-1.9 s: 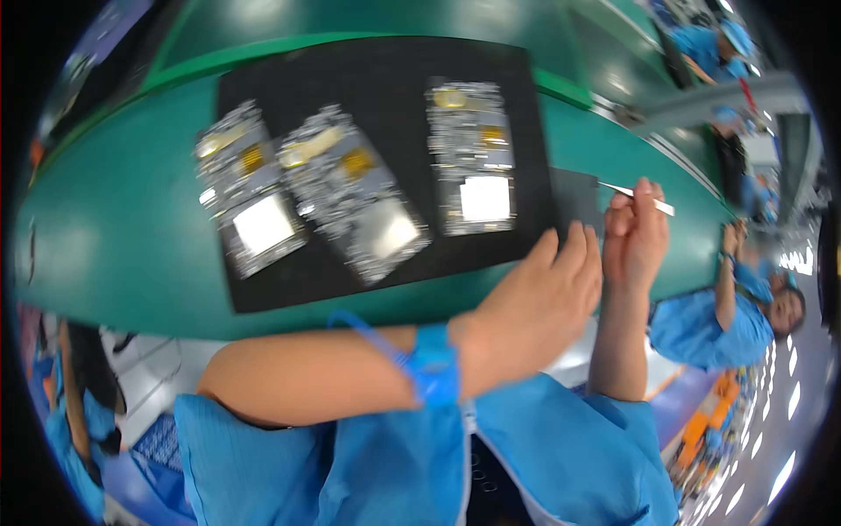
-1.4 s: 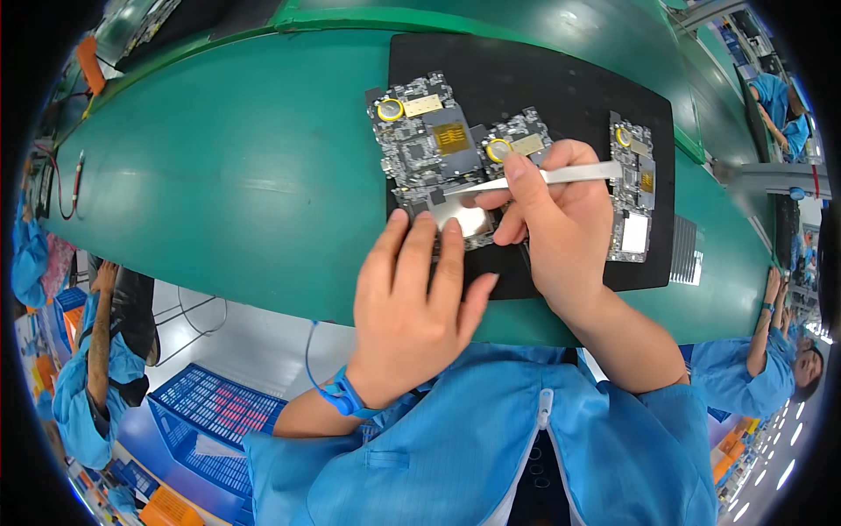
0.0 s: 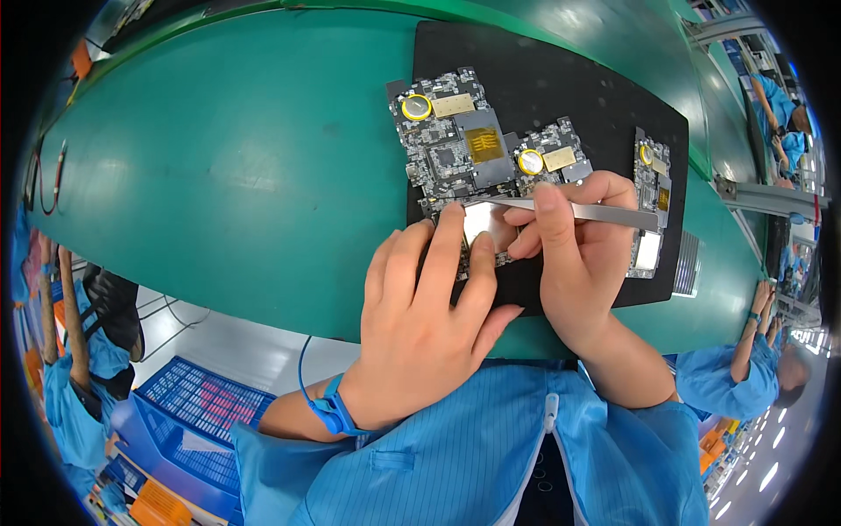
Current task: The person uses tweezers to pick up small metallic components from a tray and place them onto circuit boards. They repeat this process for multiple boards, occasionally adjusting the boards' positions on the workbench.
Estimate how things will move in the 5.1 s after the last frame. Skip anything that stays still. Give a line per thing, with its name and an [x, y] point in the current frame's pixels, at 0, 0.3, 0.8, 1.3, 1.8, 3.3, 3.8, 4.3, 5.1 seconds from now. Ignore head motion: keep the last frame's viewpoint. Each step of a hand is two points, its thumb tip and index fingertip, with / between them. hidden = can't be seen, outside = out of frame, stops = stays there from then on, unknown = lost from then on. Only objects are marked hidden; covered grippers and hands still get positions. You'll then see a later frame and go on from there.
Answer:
metal tweezers: [565, 209] [553, 218] [563, 237] [728, 243] [682, 210] [749, 280] [706, 277] stops
black foam tray with three circuit boards: [559, 160] [559, 160] [559, 160] [559, 160] [553, 182] [767, 296] stops
left hand: [493, 312]/[484, 248] [497, 314]/[484, 248] [492, 309]/[481, 249] [374, 239]/[377, 193] [440, 195]/[396, 191] [645, 299]/[671, 271] [655, 299]/[676, 274] stops
right hand: [536, 196]/[559, 194] [515, 212]/[541, 206] [529, 221]/[560, 215] [719, 238]/[705, 238] [672, 218]/[680, 203] [758, 277]/[745, 266] [709, 265]/[701, 267] [703, 263]/[703, 267] [702, 258]/[702, 266]

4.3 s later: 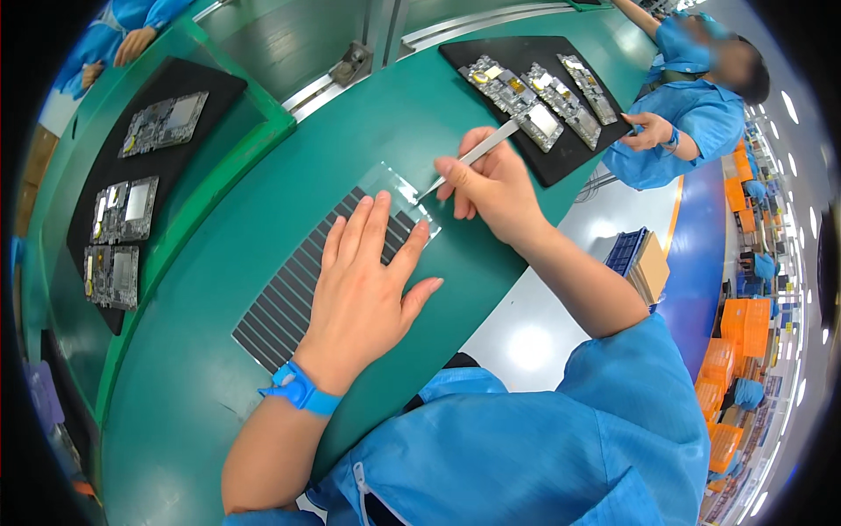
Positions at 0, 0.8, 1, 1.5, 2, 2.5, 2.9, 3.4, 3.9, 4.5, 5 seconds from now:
metal tweezers: [468, 159] [455, 163] [463, 155] [478, 144] [482, 147] [486, 147] [467, 163] [273, 280] [266, 296] [264, 296] [274, 318]
black foam tray with three circuit boards: [134, 191] [134, 191] [134, 191] [129, 191] [143, 165] [150, 166] [213, 318] [222, 375] stops
small black adhesive pad: hidden [404, 213] [406, 202] [426, 175] [426, 176] [434, 173] [414, 203] [259, 348] [255, 361] hidden hidden
left hand: [427, 283]/[419, 227] [432, 280]/[423, 227] [434, 280]/[426, 226] [148, 310]/[113, 299] [138, 250]/[108, 230] [108, 269]/[112, 272] [184, 464]/[170, 439] [313, 392]/[293, 375] [306, 392]/[292, 384] [301, 391]/[284, 383] [298, 399]/[279, 379]
right hand: [439, 161]/[458, 153] [427, 165]/[449, 159] [448, 147]/[462, 149] [472, 125]/[485, 142] [477, 130]/[487, 140] [483, 131]/[496, 142] [458, 146]/[477, 162] [247, 287]/[272, 258] [242, 306]/[263, 275] [243, 309]/[264, 280] [255, 335]/[267, 308]

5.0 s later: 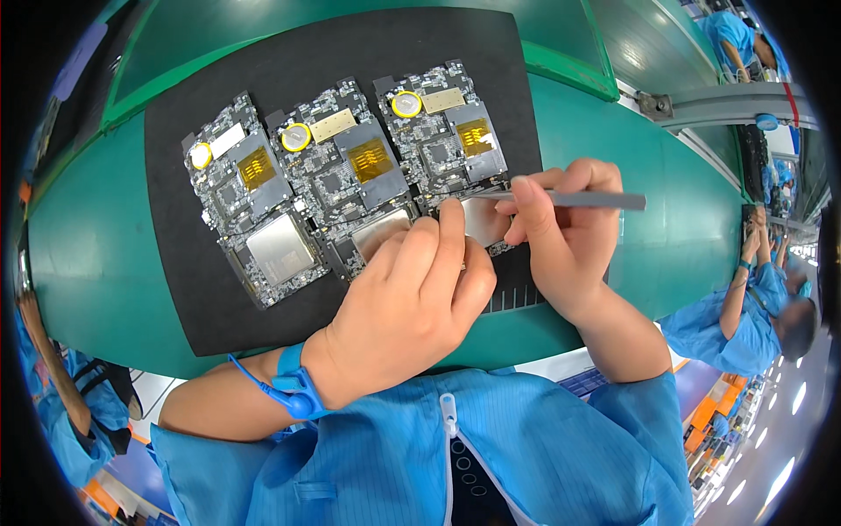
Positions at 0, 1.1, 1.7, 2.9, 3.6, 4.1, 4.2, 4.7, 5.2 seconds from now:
metal tweezers: [559, 199] [663, 247] [650, 267] [451, 174] [446, 170] [449, 215] [438, 231] [424, 267] [646, 234]
small black adhesive pad: hidden hidden [603, 267] [352, 235] [335, 245] [323, 252] [321, 253] [321, 253] hidden
left hand: [447, 276]/[460, 243] [537, 334]/[563, 288] [577, 322]/[602, 278] [417, 320]/[395, 266] [413, 316]/[393, 267] [410, 346]/[386, 278] [408, 346]/[381, 278] [392, 343]/[364, 283] [499, 356]/[528, 300]
right hand: [516, 189]/[554, 185] [659, 229]/[666, 235] [644, 253]/[652, 258] [413, 163]/[450, 155] [409, 162]/[446, 150] [398, 213]/[442, 193] [390, 227]/[433, 215] [363, 253]/[402, 260] [645, 216]/[649, 223]

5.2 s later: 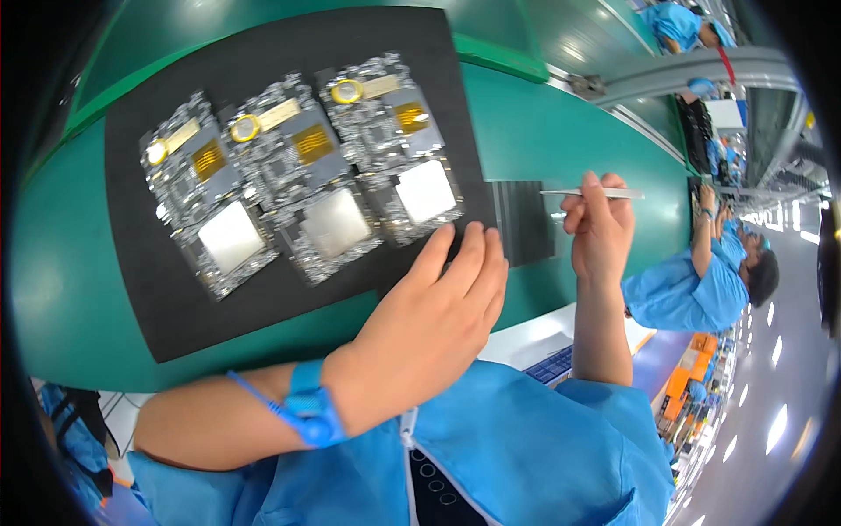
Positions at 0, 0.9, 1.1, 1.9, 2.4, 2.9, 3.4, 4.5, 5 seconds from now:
metal tweezers: [594, 192] [610, 184] [544, 146] [281, 172] [290, 164] [293, 185] [291, 200] [273, 252] [526, 176]
small black adhesive pad: hidden [561, 170] [472, 155] [210, 228] [216, 221] [215, 222] [214, 223] [214, 223] hidden
left hand: [474, 318]/[494, 257] [536, 268]/[543, 209] [461, 323]/[465, 249] [304, 308]/[247, 255] [311, 306]/[255, 250] [299, 325]/[253, 256] [300, 321]/[254, 259] [297, 324]/[248, 263] [108, 287]/[121, 252]
right hand: [591, 175]/[596, 183] [605, 167]/[605, 178] [547, 123]/[554, 141] [248, 172]/[289, 155] [255, 164]/[296, 152] [253, 190]/[289, 173] [250, 210]/[282, 191] [233, 242]/[255, 239] [556, 127]/[533, 129]

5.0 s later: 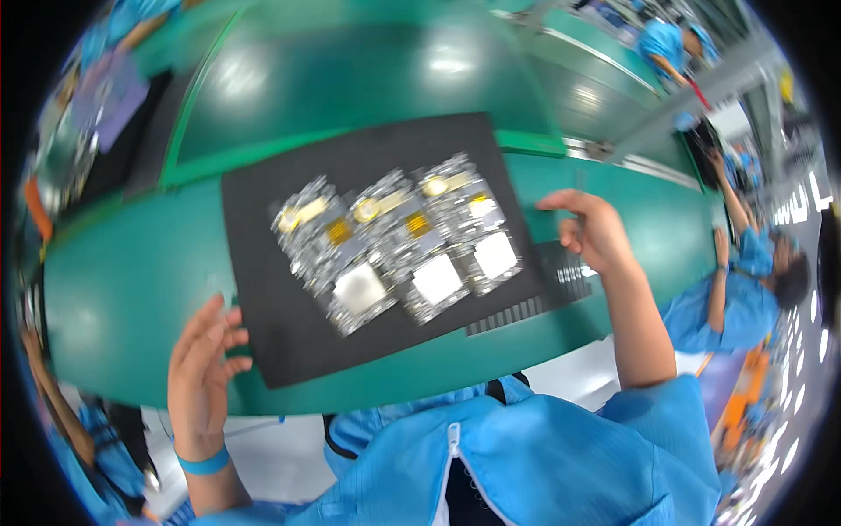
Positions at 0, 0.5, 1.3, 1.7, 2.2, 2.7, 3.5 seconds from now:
metal tweezers: [552, 239] [618, 210] [628, 255] [609, 270] [611, 269] [615, 272] [537, 154]
black foam tray with three circuit boards: [384, 246] [530, 253] [729, 247] [729, 247] [729, 247] [729, 247] hidden
left hand: [217, 329]/[224, 304] [436, 272]/[425, 291] [541, 328]/[561, 289] [549, 332]/[569, 299] [549, 330]/[571, 297] [553, 331]/[574, 299] [510, 302]/[515, 277]
right hand: [571, 194]/[553, 199] [607, 231]/[603, 229] [660, 229]/[634, 245] [595, 263]/[597, 272] [596, 261]/[599, 270] [611, 257]/[609, 264] [562, 157]/[547, 154]

